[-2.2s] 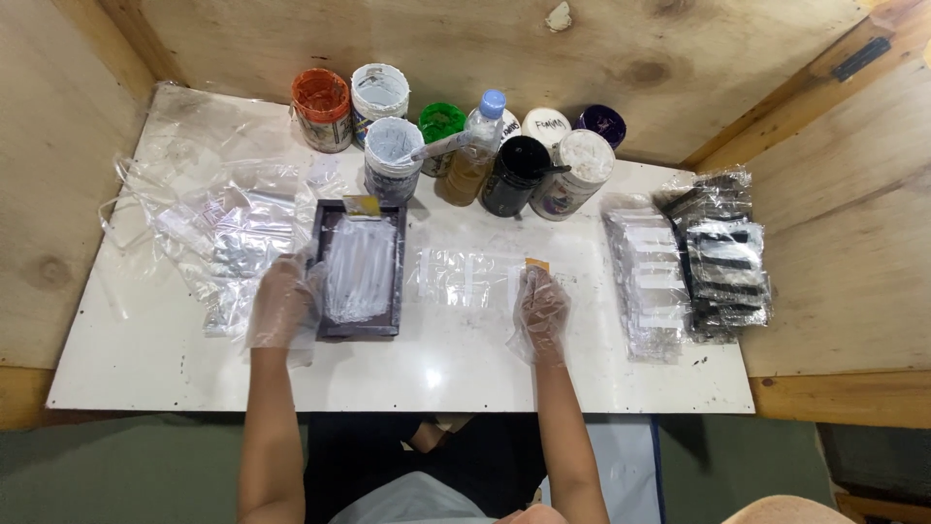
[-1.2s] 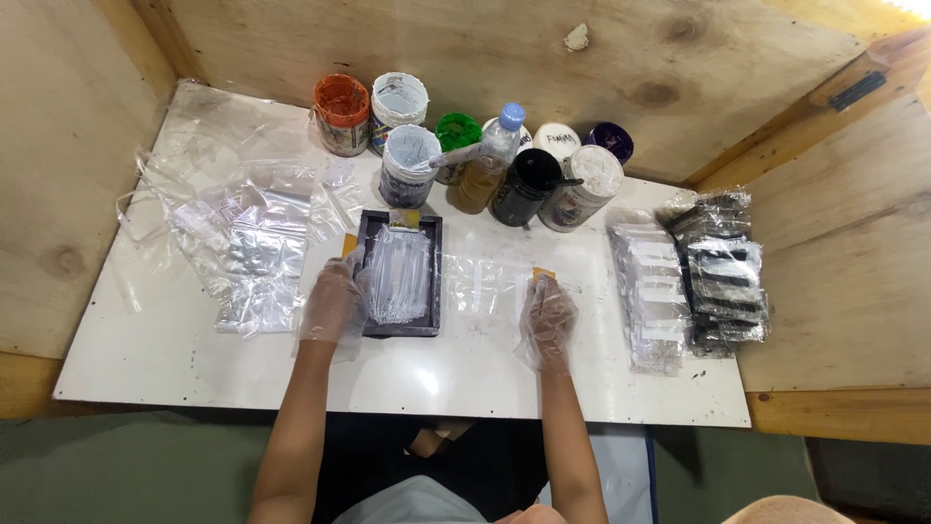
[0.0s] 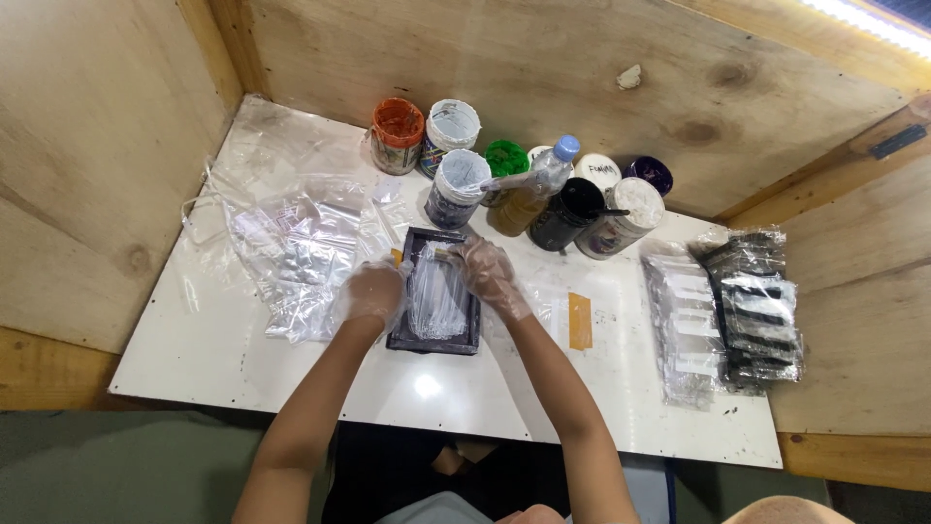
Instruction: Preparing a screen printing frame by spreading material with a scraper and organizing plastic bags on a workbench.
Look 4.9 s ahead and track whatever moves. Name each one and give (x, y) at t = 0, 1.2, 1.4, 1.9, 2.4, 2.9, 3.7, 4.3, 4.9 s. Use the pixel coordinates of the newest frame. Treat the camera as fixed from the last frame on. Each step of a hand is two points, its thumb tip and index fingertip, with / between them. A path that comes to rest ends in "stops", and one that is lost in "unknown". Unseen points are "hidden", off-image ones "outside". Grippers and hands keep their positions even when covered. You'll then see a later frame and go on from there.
small yellow scraper: (442, 255) (437, 299) (435, 293) (432, 315) (446, 242) (444, 242) (428, 254) stops
left hand: (384, 262)/(384, 279) (388, 267)/(389, 283) (393, 266)/(394, 281) (390, 268)/(390, 283) (388, 272)/(391, 284) (386, 277)/(388, 289) (408, 293)/(407, 300) (419, 298)/(410, 301) (409, 295)/(393, 285)
right hand: (490, 232)/(466, 223) (464, 298)/(469, 279) (465, 296)/(459, 281) (468, 316)/(451, 305) (456, 251)/(461, 239) (458, 231)/(494, 223) (595, 310)/(587, 300) (574, 306)/(576, 307) (567, 316)/(570, 316)

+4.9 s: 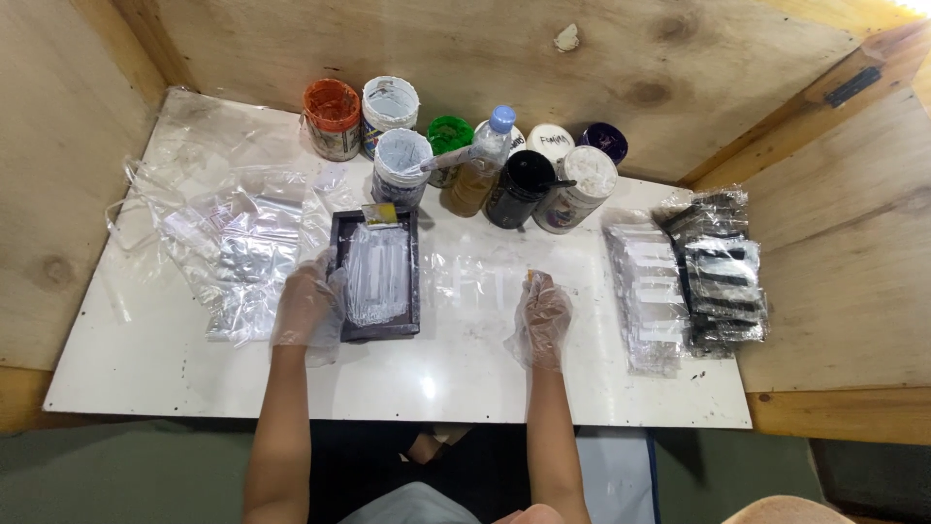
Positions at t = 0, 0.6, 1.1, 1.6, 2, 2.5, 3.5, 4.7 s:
dark screen printing frame: (377, 274) (369, 278) (311, 271) (294, 292) (303, 304) (316, 306) (304, 292) (304, 292)
clear plastic bag with white stripes: (465, 282) (465, 282) (440, 276) (430, 277) (439, 278) (474, 273) (495, 277) (494, 266)
left hand: (350, 279)/(336, 271) (326, 279)/(327, 271) (262, 283)/(260, 269) (256, 296)/(241, 281) (272, 312)/(258, 294) (302, 314)/(290, 293) (405, 233)/(402, 223) (402, 223)/(409, 231)
right hand: (525, 288)/(530, 289) (518, 280)/(513, 280) (510, 276)/(509, 258) (500, 259)/(505, 237) (511, 268)/(512, 242) (573, 268)/(583, 253) (587, 270)/(594, 252) (584, 271)/(601, 248)

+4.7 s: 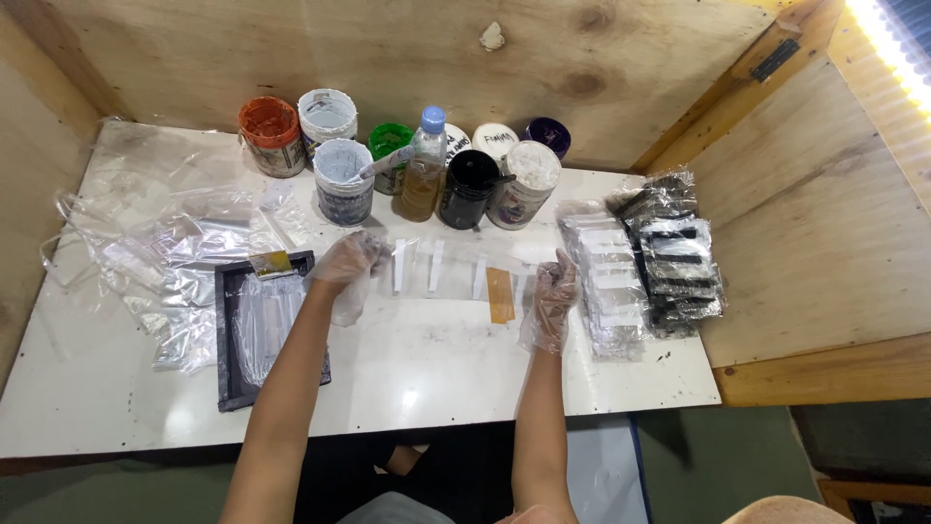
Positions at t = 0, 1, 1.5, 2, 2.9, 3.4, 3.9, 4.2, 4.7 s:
clear plastic bag with white stripes: (458, 272) (462, 272) (502, 258) (619, 251) (607, 265) stops
left hand: (370, 238)/(377, 245) (379, 242)/(384, 229) (449, 223)/(437, 214) (544, 175)/(565, 167) (603, 169)/(599, 178) (598, 179)/(595, 184) (585, 183)/(588, 183) (611, 167)/(605, 160) (631, 192)/(634, 187)
right hand: (550, 268)/(564, 244) (549, 264)/(564, 248) (583, 278)/(601, 265) (662, 299)/(695, 297) (651, 324)/(679, 318) (663, 337)/(686, 336) (737, 401)/(761, 412) (702, 354)/(726, 370) (690, 327)/(716, 351)

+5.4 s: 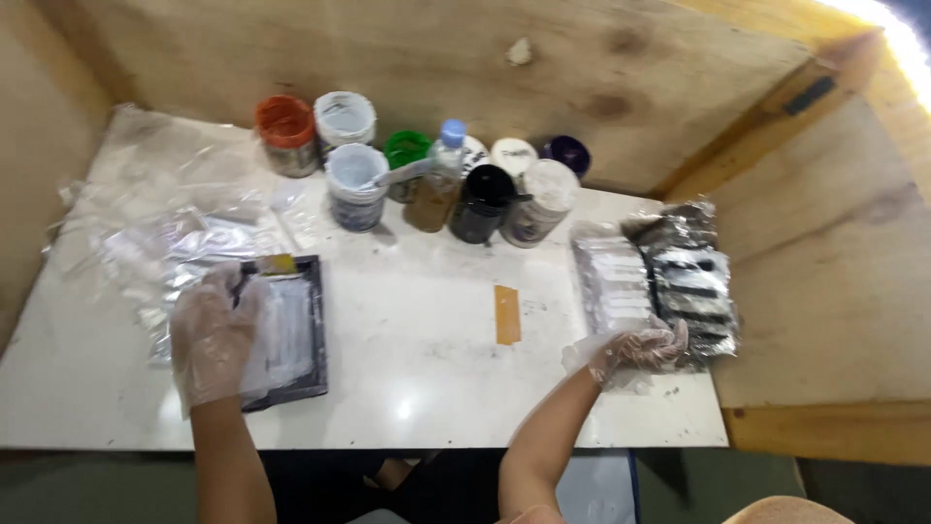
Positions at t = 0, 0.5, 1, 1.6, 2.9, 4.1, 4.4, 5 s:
dark screen printing frame: (281, 332) (306, 322) (373, 329) (513, 330) (576, 327) stops
plain clear plastic bag: hidden hidden hidden hidden hidden (258, 266) (261, 267) (407, 282)
left hand: (268, 287)/(236, 280) (279, 341)/(256, 345) (337, 349)/(322, 342) (488, 335)/(469, 307) (425, 263)/(424, 253) (271, 265)/(231, 270) (266, 250)/(219, 265) (413, 274)/(405, 274)
right hand: (676, 334)/(680, 323) (624, 300)/(629, 285) (632, 301)/(636, 287) (671, 338)/(670, 325) (424, 342)/(433, 332) (444, 326)/(440, 336) (450, 322)/(445, 328) (430, 325)/(449, 282)

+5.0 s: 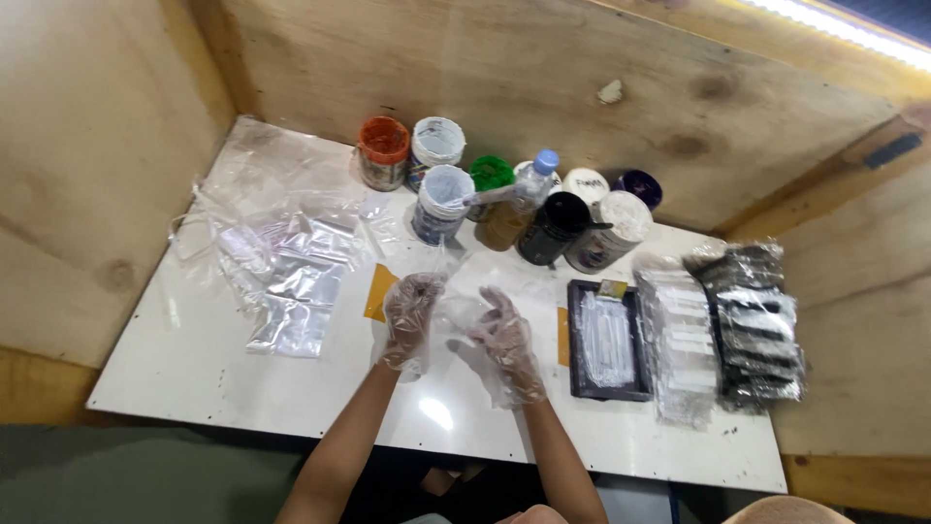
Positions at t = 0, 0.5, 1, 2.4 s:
plain clear plastic bag: (444, 291) (439, 302) (454, 294) (474, 304)
left hand: (450, 283)/(442, 283) (413, 261)/(408, 261) (378, 265)/(369, 264) (357, 272)/(345, 264)
right hand: (465, 334)/(483, 292) (471, 322)/(479, 306) (515, 305)/(536, 305) (568, 334)/(575, 325)

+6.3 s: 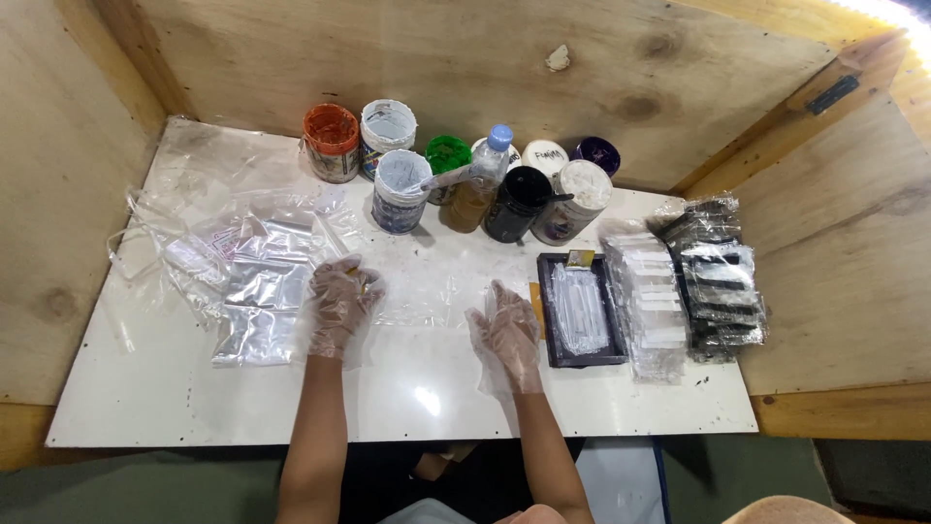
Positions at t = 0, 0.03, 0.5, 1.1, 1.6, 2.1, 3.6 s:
plain clear plastic bag: (433, 291) (433, 291) (438, 295) (443, 298) (445, 299) (453, 300) (453, 300)
left hand: (371, 284)/(361, 261) (372, 284)/(361, 261) (375, 286)/(362, 262) (387, 294)/(372, 269) (394, 296)/(377, 271) (402, 303)/(384, 277) (572, 324)/(539, 296)
right hand: (466, 316)/(493, 281) (466, 318)/(493, 283) (484, 313)/(507, 280) (416, 354)/(424, 308) (466, 325)/(492, 289) (534, 296)/(563, 276) (624, 338)/(630, 336)

